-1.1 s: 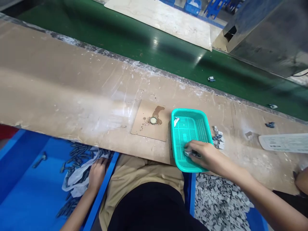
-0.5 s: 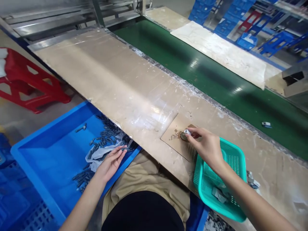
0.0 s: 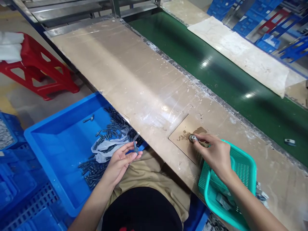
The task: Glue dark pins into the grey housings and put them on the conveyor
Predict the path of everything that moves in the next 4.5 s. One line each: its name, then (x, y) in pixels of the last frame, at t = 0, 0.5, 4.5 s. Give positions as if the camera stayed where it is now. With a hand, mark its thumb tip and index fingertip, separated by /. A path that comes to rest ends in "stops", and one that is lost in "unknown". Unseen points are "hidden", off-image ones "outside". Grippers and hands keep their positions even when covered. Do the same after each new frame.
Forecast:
grey housing: (193, 139) (202, 154) outside
dark pin: (136, 147) (180, 149) hidden
left hand: (137, 154)/(136, 144) (183, 157)/(179, 147) (133, 137)/(131, 137)
right hand: (196, 139)/(194, 137) (202, 156)/(203, 150) (270, 176)/(247, 161)

